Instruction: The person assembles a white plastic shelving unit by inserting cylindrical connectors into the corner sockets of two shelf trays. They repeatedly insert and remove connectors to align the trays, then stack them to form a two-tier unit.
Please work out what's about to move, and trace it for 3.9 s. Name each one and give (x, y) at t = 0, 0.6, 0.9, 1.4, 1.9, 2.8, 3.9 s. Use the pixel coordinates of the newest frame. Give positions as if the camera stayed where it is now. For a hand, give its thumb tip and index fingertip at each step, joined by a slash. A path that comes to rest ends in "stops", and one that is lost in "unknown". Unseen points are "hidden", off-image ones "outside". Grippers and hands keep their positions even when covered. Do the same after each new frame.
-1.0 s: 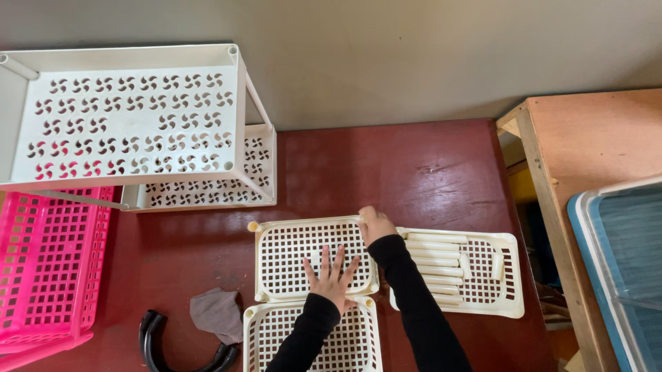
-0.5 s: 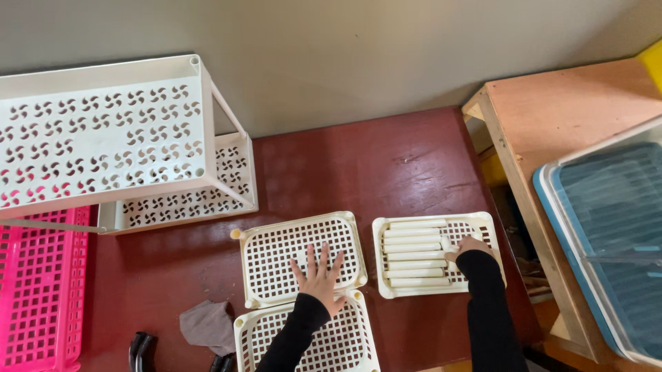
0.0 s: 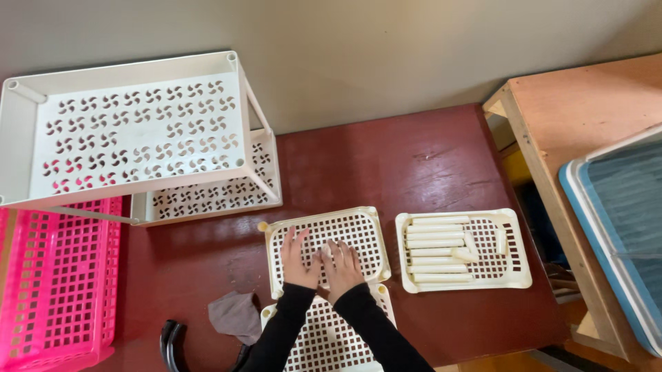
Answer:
short cream cylindrical connector: (264, 227) (264, 228) (264, 228) (262, 227) (261, 227) (385, 261) (508, 270)
left hand: (317, 255)/(305, 232) (268, 232)/(267, 218) (271, 228)/(262, 224) (270, 229)/(263, 223) (269, 227)/(261, 224) (343, 289)/(342, 276) (272, 318)/(264, 308)
right hand: (318, 288)/(323, 249) (308, 303)/(301, 261) (307, 302)/(300, 260) (307, 303)/(300, 260) (307, 303)/(300, 261) (395, 261)/(392, 255) (385, 301)/(384, 284)

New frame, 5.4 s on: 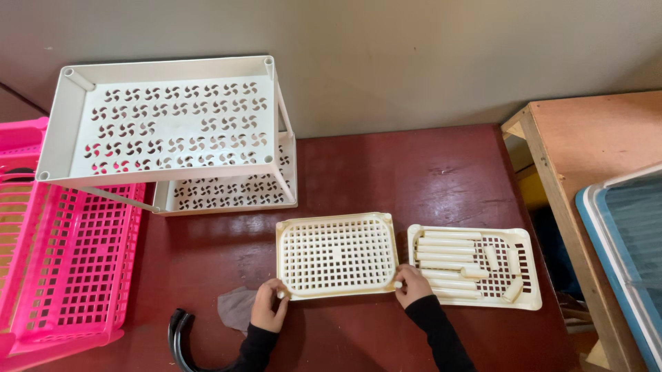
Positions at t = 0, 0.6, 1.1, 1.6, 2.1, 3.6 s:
cream lattice tray holding tubes: (474, 267) (474, 267) (474, 267) (474, 267) (468, 263) (357, 259)
short cream cylindrical connector: (475, 273) (475, 273) (475, 273) (475, 273) (475, 273) (368, 267)
short cream cylindrical connector: (513, 289) (513, 289) (513, 289) (513, 289) hidden (413, 280)
left hand: (286, 297)/(281, 286) (309, 273)/(291, 246) (312, 275)/(292, 243) (308, 278)/(280, 246) (326, 285)/(313, 254) (305, 276)/(284, 258)
right hand: (398, 288)/(401, 282) (356, 264)/(375, 231) (355, 266)/(372, 231) (365, 265)/(375, 236) (513, 275)/(532, 255) (418, 276)/(430, 256)

